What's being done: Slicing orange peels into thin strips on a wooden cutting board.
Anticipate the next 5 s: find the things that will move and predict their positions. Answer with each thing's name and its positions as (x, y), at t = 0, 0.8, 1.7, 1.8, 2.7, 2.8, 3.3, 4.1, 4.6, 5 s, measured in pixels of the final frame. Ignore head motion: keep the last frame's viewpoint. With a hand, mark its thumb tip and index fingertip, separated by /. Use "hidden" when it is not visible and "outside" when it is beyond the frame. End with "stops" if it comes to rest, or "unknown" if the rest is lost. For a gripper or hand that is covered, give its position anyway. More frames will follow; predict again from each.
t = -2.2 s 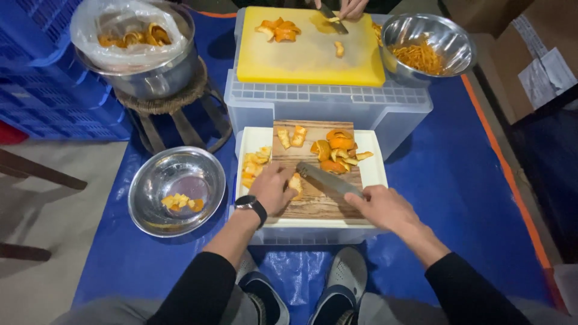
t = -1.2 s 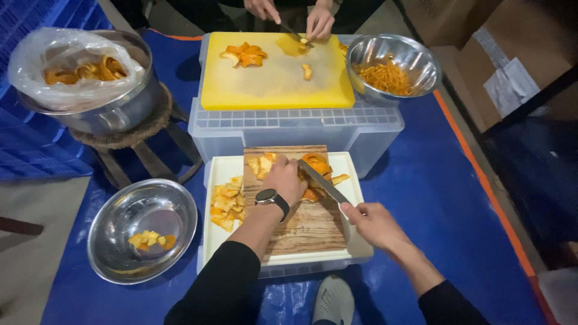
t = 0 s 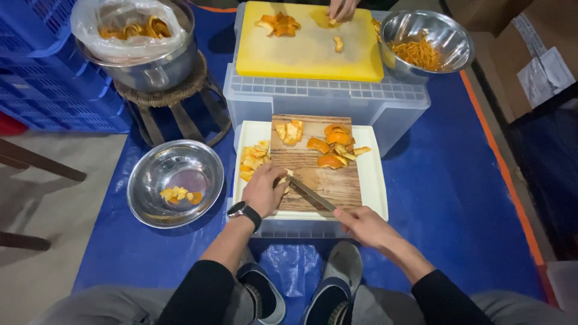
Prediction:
kitchen knife with red handle: (320, 200) (320, 206) (318, 202) (318, 201) (320, 195) (320, 196) (317, 192) (333, 198) (328, 200) (332, 203)
left hand: (285, 184)/(286, 174) (282, 197)/(291, 176) (280, 197)/(286, 174) (282, 197)/(287, 174) (280, 197)/(286, 172) (280, 196)/(287, 173) (280, 197)/(290, 165) (292, 181)/(291, 176) (296, 195)/(295, 171) (296, 197)/(293, 175)
right hand: (335, 207)/(345, 233) (329, 213)/(349, 233) (326, 209)/(345, 224) (326, 211)/(345, 225) (326, 203)/(344, 216) (325, 203)/(343, 216) (321, 198)/(337, 217) (348, 211)/(360, 237) (339, 211)/(357, 236) (342, 210)/(363, 230)

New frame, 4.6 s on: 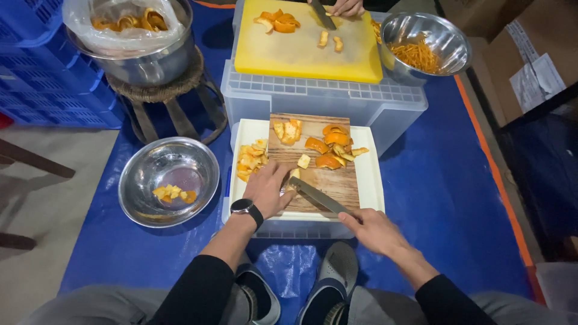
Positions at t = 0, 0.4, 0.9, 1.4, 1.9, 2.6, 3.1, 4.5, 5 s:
orange peel piece: (294, 176) (294, 178) (294, 179) (293, 183) (293, 184) (299, 187) (295, 188) (289, 179) (288, 190)
left hand: (294, 195)/(293, 171) (294, 197)/(291, 175) (297, 195)/(293, 171) (297, 198)/(294, 171) (297, 198)/(294, 172) (307, 185)/(296, 174) (303, 168)/(296, 168) (283, 181)/(283, 176) (285, 195)/(292, 177)
right hand: (338, 212)/(356, 237) (341, 211)/(362, 231) (339, 207)/(360, 226) (336, 200)/(352, 214) (332, 197)/(349, 212) (332, 198)/(350, 211) (335, 200)/(352, 216) (352, 205)/(366, 229) (339, 212)/(359, 234)

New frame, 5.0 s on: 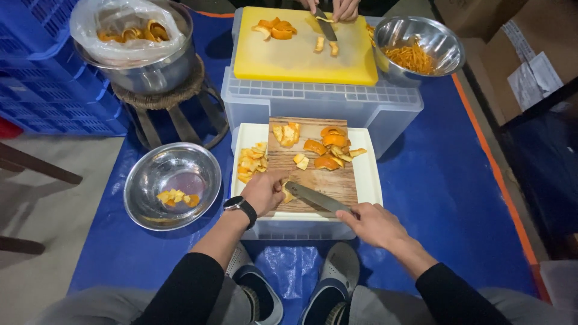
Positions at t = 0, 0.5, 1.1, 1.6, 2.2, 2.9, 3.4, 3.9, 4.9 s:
kitchen knife with red handle: (327, 202) (325, 206) (322, 205) (321, 202) (323, 200) (322, 193) (340, 182) (360, 168) (336, 182)
left hand: (285, 196)/(291, 178) (281, 199)/(288, 181) (285, 198)/(287, 179) (286, 199)/(287, 178) (285, 197)/(285, 177) (286, 198)/(286, 171) (303, 167)/(301, 168) (305, 166)/(302, 161) (295, 189)/(288, 179)
right hand: (337, 211)/(356, 233) (337, 211)/(355, 227) (329, 212)/(347, 227) (330, 210)/(347, 225) (329, 206)/(347, 220) (326, 202)/(342, 218) (348, 189)/(364, 206) (369, 175)/(386, 200) (344, 189)/(361, 206)

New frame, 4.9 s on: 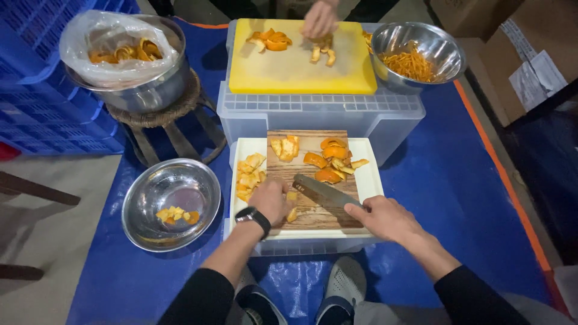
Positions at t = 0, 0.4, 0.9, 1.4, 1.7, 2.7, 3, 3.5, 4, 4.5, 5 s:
kitchen knife with red handle: (336, 198) (347, 179) (360, 165) (331, 201) (325, 219) (323, 219) (323, 218) (324, 214) (324, 209) (331, 204) (329, 215)
orange peel piece: (291, 209) (291, 168) hidden hidden hidden hidden hidden hidden hidden hidden hidden
orange peel piece: (315, 160) (315, 160) (323, 154) (288, 181) (284, 194) (286, 199) stops
left hand: (294, 205)/(287, 194) (289, 158)/(289, 155) (308, 165)/(315, 158) (277, 181)/(280, 177) (283, 202)/(279, 193) (285, 215)/(287, 195) (285, 214)/(286, 193) (287, 213)/(287, 190) (287, 215)/(287, 185) (288, 213)/(288, 180) (280, 200)/(282, 195)
right hand: (345, 205)/(363, 221) (358, 190)/(372, 216) (372, 177)/(380, 207) (350, 209)/(360, 234) (339, 225)/(356, 249) (334, 225)/(355, 243) (330, 224)/(350, 238) (332, 220)/(351, 233) (329, 215)/(346, 228) (340, 208)/(356, 233) (346, 221)/(365, 247)

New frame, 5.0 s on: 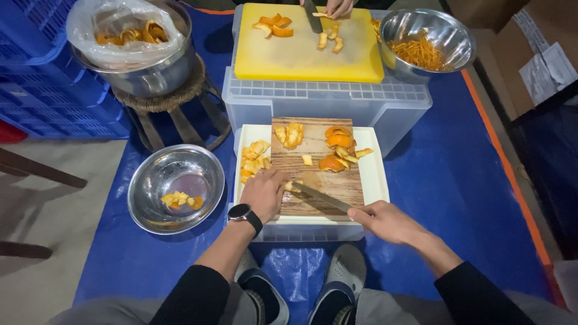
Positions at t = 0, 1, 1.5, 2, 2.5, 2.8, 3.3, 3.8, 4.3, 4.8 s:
kitchen knife with red handle: (331, 201) (330, 209) (329, 207) (330, 204) (328, 201) (328, 200) (329, 198) (332, 197) (331, 193) (322, 180)
left hand: (283, 187)/(286, 182) (286, 197)/(295, 178) (287, 198)/(288, 183) (287, 200)/(289, 182) (287, 201)/(290, 180) (288, 199)/(293, 179) (292, 195)/(287, 179) (292, 197)/(293, 176) (292, 196)/(292, 161) (291, 194)/(288, 184)
right hand: (348, 208)/(366, 234) (342, 215)/(363, 235) (342, 215)/(360, 228) (338, 210)/(356, 223) (336, 206)/(354, 220) (335, 205)/(352, 217) (335, 203)/(351, 215) (336, 201)/(354, 215) (336, 196)/(352, 212) (335, 184)/(344, 212)

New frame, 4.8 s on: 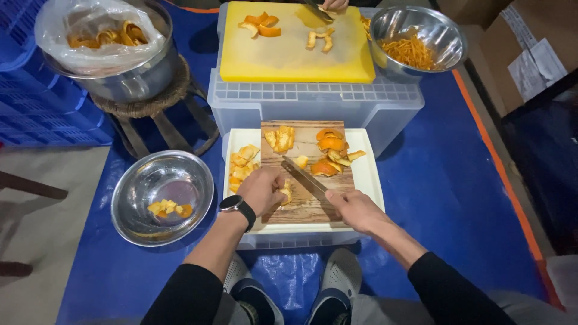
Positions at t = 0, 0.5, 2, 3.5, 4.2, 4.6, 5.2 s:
kitchen knife with red handle: (313, 185) (338, 161) (317, 172) (353, 163) (321, 211) stops
orange peel piece: (285, 192) (298, 138) stops
orange peel piece: (324, 168) (324, 168) (324, 168) (332, 169) (283, 181) (282, 187) (283, 190)
pale pith slice: (301, 162) (310, 153) hidden hidden hidden hidden hidden
left hand: (282, 200)/(279, 190) (305, 169)/(310, 164) (284, 158)/(288, 160) (325, 179)/(325, 168) (278, 188)/(282, 181) (283, 195)/(285, 173) (284, 200)/(286, 180)
right hand: (327, 189)/(337, 217) (349, 172)/(357, 203) (331, 182)/(341, 214) (359, 169)/(359, 195) (336, 217)/(360, 242) stops

